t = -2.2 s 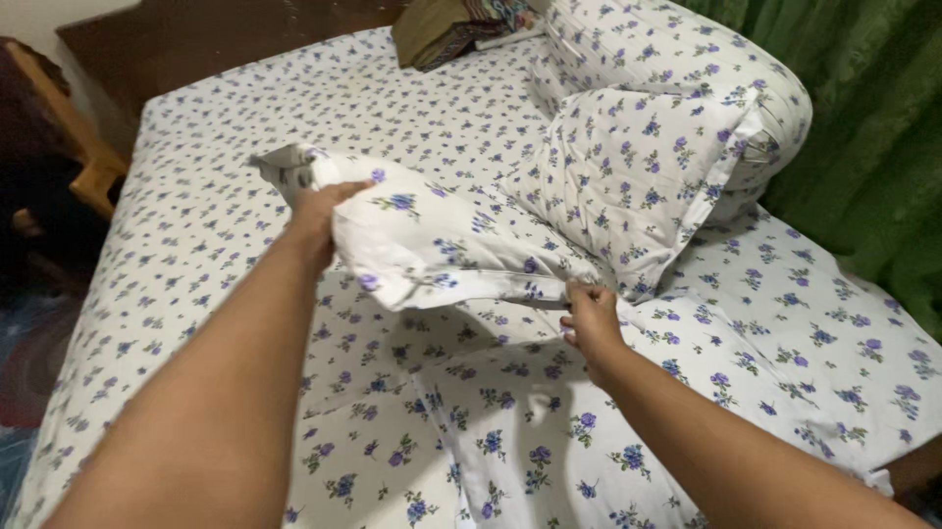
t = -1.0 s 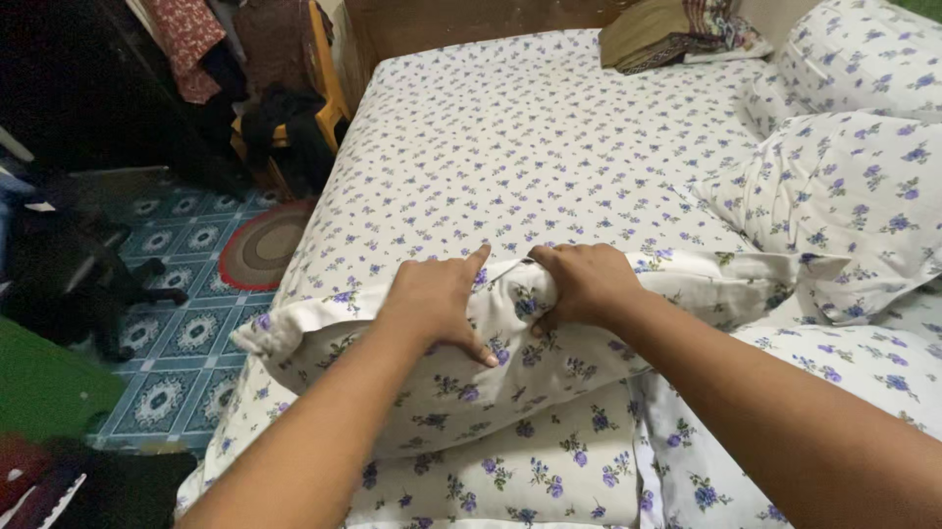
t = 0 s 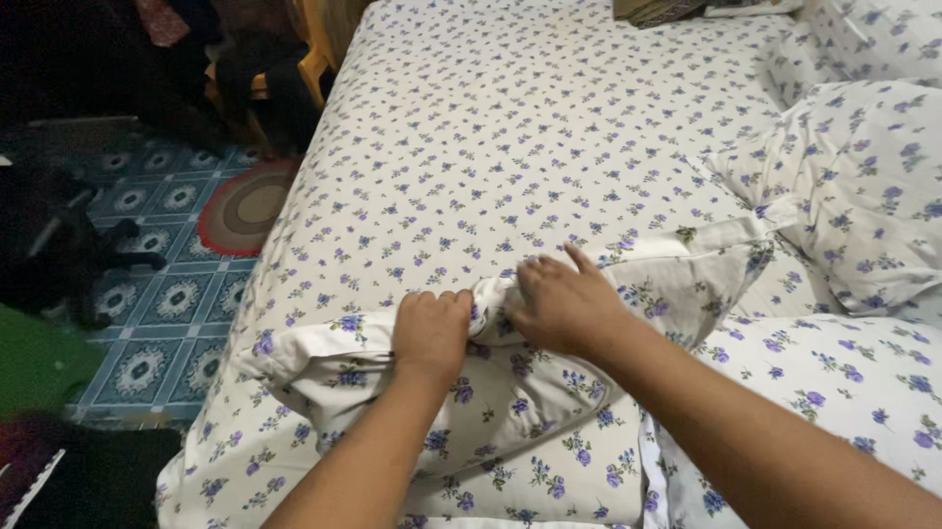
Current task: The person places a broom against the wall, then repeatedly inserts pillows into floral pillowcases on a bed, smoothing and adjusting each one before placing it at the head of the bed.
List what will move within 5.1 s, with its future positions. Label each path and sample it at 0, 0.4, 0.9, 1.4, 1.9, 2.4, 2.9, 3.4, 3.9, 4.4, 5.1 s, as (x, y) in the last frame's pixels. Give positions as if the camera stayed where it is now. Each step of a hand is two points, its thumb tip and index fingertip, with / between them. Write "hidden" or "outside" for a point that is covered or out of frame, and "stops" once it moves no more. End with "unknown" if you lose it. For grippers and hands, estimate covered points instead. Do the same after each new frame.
white floral pillow: (508, 364) (509, 375) (491, 323) (480, 199) (511, 274) (506, 286) (472, 243) (469, 236) (463, 220) (471, 278) (445, 227)
left hand: (452, 314)/(458, 309) (456, 331)/(464, 323) (424, 325)/(408, 292) (353, 290)/(320, 252) (454, 247)/(430, 152) (461, 268)/(429, 209) (290, 261)/(265, 194) (285, 211)/(312, 197) (300, 188)/(330, 180) (379, 240)/(361, 220) (335, 203)/(312, 175)
right hand: (512, 303)/(524, 254) (521, 335)/(533, 285) (704, 228)/(729, 232) (532, 5)/outside (467, 176)/(479, 161) (498, 173)/(517, 183) (642, 119)/(587, 128) (617, 146)/(569, 184) (628, 45)/(610, 90) (483, 206)/(496, 209) (485, 139)/(490, 135)

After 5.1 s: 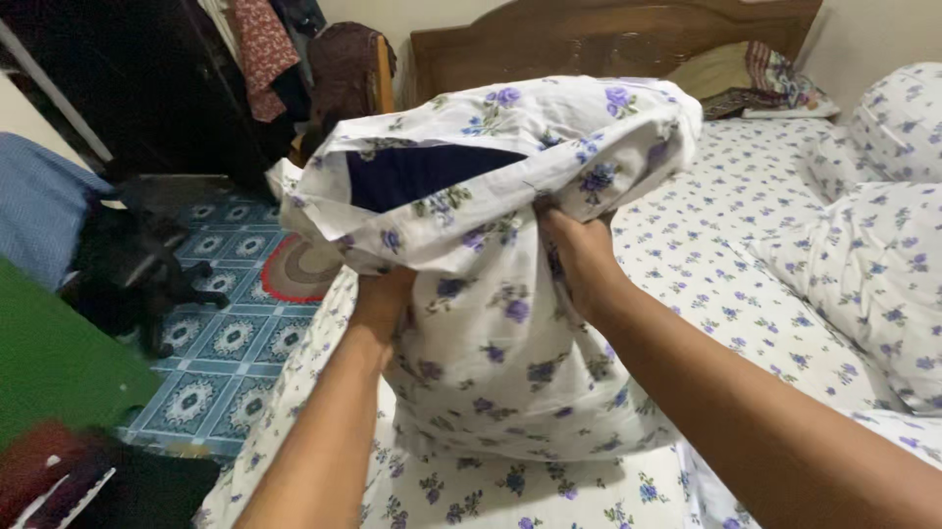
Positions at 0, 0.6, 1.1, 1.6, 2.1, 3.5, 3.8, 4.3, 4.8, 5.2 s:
white floral pillow: (500, 279) (546, 302) (609, 230) (521, 328) (500, 411) (535, 297) (588, 331) (576, 247) (576, 462) (579, 416)
left hand: (407, 251)/(388, 227) (540, 251)/(480, 195) (382, 340)/(385, 321) (412, 282)/(376, 259) (468, 306)/(410, 283) (500, 172)/(502, 182) (536, 202)/(506, 260) (296, 179)/(318, 213) (542, 443)/(530, 298) (519, 387)/(496, 338)
right hand: (542, 203)/(546, 200) (556, 224)/(579, 113) (840, 115)/(861, 89) (652, 200)/(733, 124) (471, 339)/(502, 269) (518, 298)/(620, 212) (641, 254)/(726, 217) (556, 204)/(634, 51) (489, 438)/(489, 348) (582, 272)/(613, 233)

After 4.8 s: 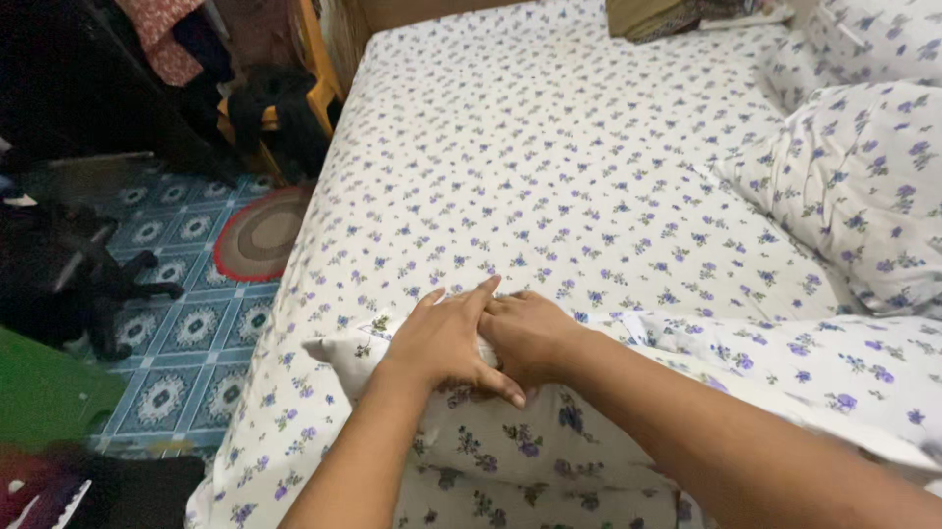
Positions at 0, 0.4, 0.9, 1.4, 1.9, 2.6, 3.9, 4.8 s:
white floral pillow: (559, 419) (559, 375) (582, 380) (574, 386) (566, 400) (556, 397) (566, 434) (557, 425)
left hand: (524, 406)/(499, 260) (495, 351)/(467, 303) (541, 388)/(525, 301) (539, 386)/(516, 310) (536, 374)/(495, 321) (519, 493)/(500, 463) (538, 294)/(527, 270) (377, 401)/(375, 421)
right hand: (470, 408)/(461, 316) (552, 229)/(579, 184) (569, 268)/(591, 226) (614, 266)/(639, 225) (589, 361)/(614, 318) (594, 486)/(584, 449) (527, 312)/(527, 289) (736, 333)/(753, 355)

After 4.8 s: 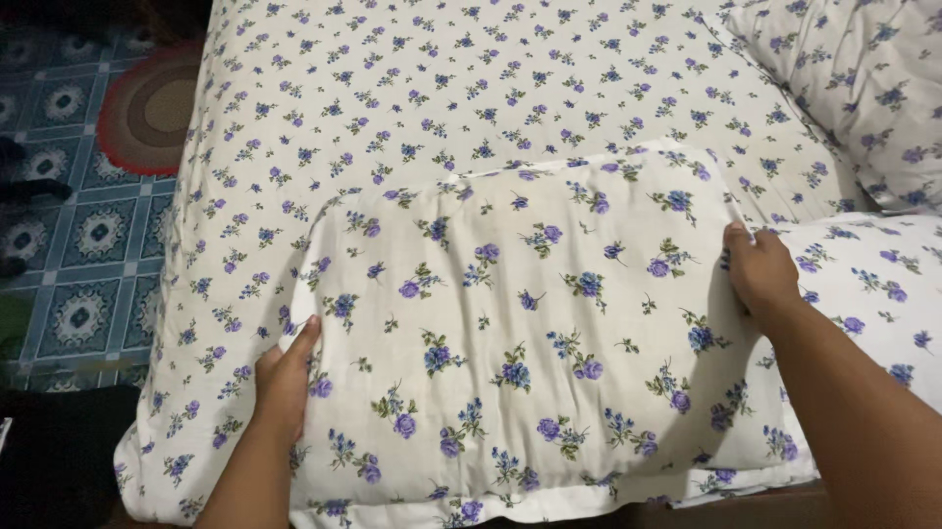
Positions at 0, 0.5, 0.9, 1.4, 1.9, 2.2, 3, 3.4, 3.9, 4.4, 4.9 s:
white floral pillow: (523, 323) (507, 343) (515, 325) (482, 316) (496, 334) (494, 263) stops
white floral pillow: (854, 81) (854, 81) (854, 81) (854, 81) (854, 81) (854, 81) (854, 81) (898, 94) (890, 91) (775, 63) (618, 80)
left hand: (314, 326)/(318, 342) (473, 425)/(455, 353) (424, 424)/(374, 360) (299, 403)/(268, 445) (451, 346)/(399, 307) (620, 257)/(594, 213) (852, 98)/(825, 120) (772, 120)/(751, 139) (762, 124)/(746, 139) (752, 64)/(703, 113) (667, 85)/outside
right hand: (730, 230)/(740, 251) (576, 351)/(586, 293) (696, 377)/(723, 340) (679, 390)/(706, 369) (702, 343)/(715, 313) outside/(928, 192) outside outside outside outside outside

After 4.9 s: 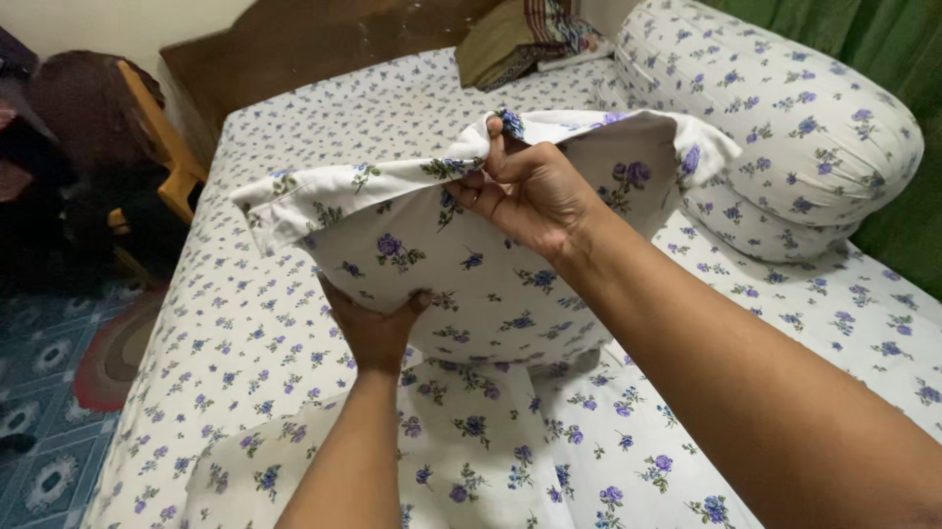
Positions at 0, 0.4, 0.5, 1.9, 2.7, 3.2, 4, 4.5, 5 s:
white floral pillow: (493, 250) (469, 135) (420, 154) (364, 478) (347, 495) (336, 512) outside outside (334, 506)
left hand: (435, 296)/(342, 254) (350, 140)/(189, 72) (338, 109)/outside (359, 526)/(305, 481) (316, 514)/(310, 497) (312, 524)/(312, 514) (275, 518)/(222, 487) (279, 519)/(226, 497) (213, 462)/(181, 496)
right hand: (490, 172)/(487, 130) outside outside (346, 418)/(371, 372) (297, 441)/(306, 351) (384, 328)/(400, 252) (421, 404)/(436, 358) outside/(306, 458) (337, 374)/(396, 381)

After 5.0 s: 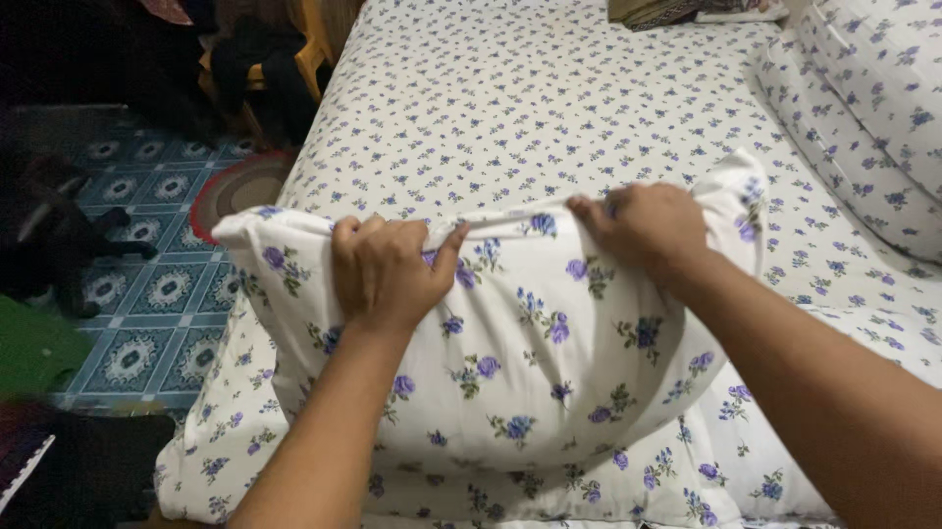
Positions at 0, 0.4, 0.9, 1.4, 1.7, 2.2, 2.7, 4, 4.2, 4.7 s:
white floral pillow: (493, 331) (518, 239) (526, 371) (523, 352) (521, 335) (524, 338) (536, 320) (538, 314) (530, 318) (534, 327)
left hand: (468, 228)/(422, 254) (443, 234)/(383, 222) (508, 374)/(483, 331) (496, 281)/(464, 230) (485, 280)/(462, 250) (504, 277)/(465, 239) (514, 297)/(480, 244) (535, 322)/(494, 248) (533, 322)/(487, 257) (543, 316)/(493, 258)
right hand: (566, 199)/(597, 232) (643, 171)/(682, 217) (581, 375)/(584, 331) (557, 257)/(581, 199) (550, 281)/(554, 251) (551, 274)/(586, 245) (575, 289)/(618, 263) (541, 262)/(557, 217) (562, 255)/(569, 249) (599, 280)/(617, 243)

